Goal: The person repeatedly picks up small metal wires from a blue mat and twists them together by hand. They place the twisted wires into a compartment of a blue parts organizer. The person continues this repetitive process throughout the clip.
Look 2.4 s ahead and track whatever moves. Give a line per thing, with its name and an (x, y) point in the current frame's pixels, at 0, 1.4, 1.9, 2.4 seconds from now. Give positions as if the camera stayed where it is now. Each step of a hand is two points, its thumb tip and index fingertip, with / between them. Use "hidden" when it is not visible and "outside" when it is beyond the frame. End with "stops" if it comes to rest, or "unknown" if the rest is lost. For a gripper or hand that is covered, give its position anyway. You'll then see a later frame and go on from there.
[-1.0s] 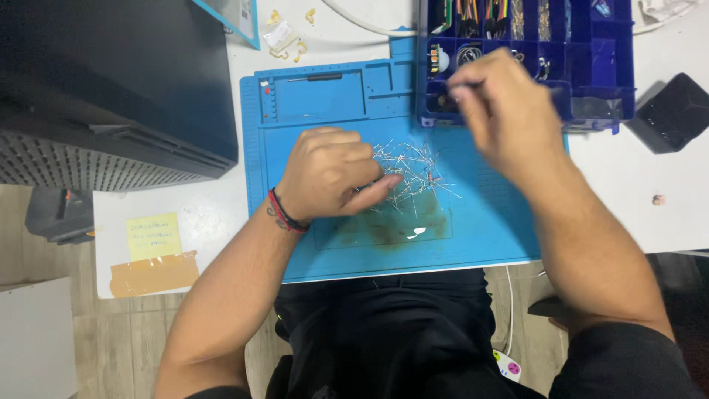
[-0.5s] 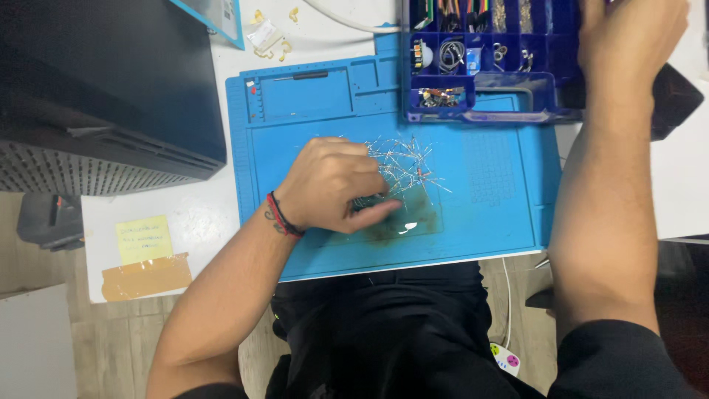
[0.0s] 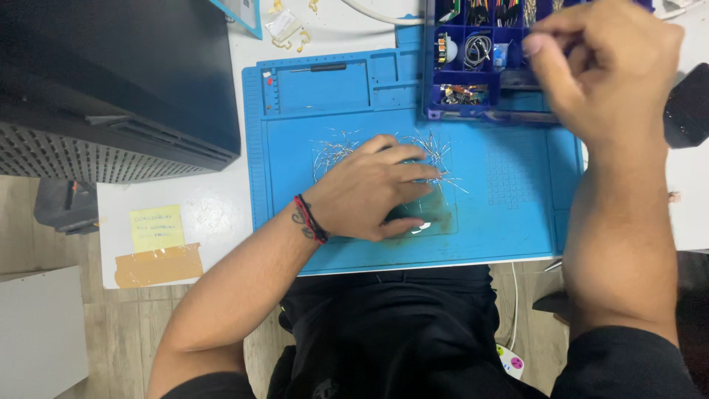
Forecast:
thin metal wire: hidden (435, 172) (450, 170) (431, 182)
left hand: (424, 225)/(425, 193) (429, 201)/(408, 186) (419, 158)/(409, 182) (402, 146)/(394, 153)
right hand: (535, 34)/(540, 41) (455, 168)/(457, 170) (470, 172)/(461, 166) (441, 186)/(443, 183)

